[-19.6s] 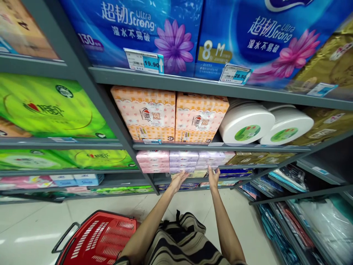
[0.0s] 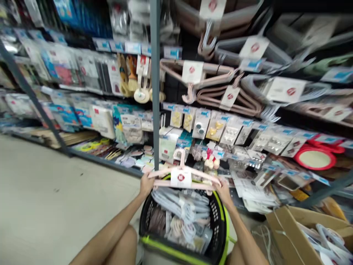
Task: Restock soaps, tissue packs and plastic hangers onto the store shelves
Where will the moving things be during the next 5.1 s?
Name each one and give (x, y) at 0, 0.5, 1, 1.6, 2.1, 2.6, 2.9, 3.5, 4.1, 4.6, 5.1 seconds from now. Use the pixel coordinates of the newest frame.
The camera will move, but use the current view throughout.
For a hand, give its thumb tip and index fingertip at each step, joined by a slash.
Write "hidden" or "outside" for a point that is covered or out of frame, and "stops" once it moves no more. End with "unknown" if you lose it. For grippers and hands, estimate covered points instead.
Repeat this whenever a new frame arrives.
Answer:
bundle of pink plastic hangers: (181, 177) (141, 212) (167, 174) (186, 176) (184, 182) (189, 182) (190, 181) (187, 182) stops
right hand: (212, 185)/(210, 184) outside (196, 190)/(201, 176) (215, 182)/(215, 181) (214, 189)/(214, 188) (219, 189)/(218, 187) (220, 189)/(219, 188) (217, 190)/(217, 187) stops

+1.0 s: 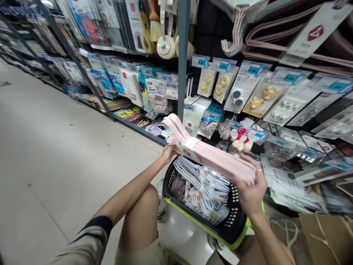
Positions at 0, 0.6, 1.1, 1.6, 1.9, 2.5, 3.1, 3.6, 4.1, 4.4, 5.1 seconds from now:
bundle of pink plastic hangers: (194, 148) (213, 153) (209, 159) (214, 160) (215, 159) (212, 159) (211, 159) (211, 160) (210, 161) (210, 161) (214, 158)
right hand: (231, 175)/(239, 160) (249, 167)/(248, 166) (244, 174)/(244, 172) (251, 176)/(250, 173) (252, 176)/(252, 174) (249, 176)/(248, 172) (248, 175)/(247, 173) stops

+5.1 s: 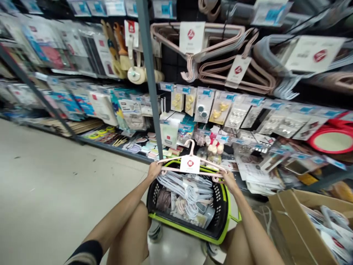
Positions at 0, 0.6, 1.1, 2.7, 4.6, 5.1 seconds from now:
bundle of pink plastic hangers: (190, 164) (191, 167) (194, 180) (207, 161) outside outside
left hand: (162, 162)/(162, 166) (159, 166)/(158, 165) (156, 163)/(154, 165) (199, 240)/(204, 243) unknown
right hand: (218, 172)/(218, 171) (218, 178)/(217, 176) (211, 192)/(210, 190) (226, 172)/(225, 171) outside outside

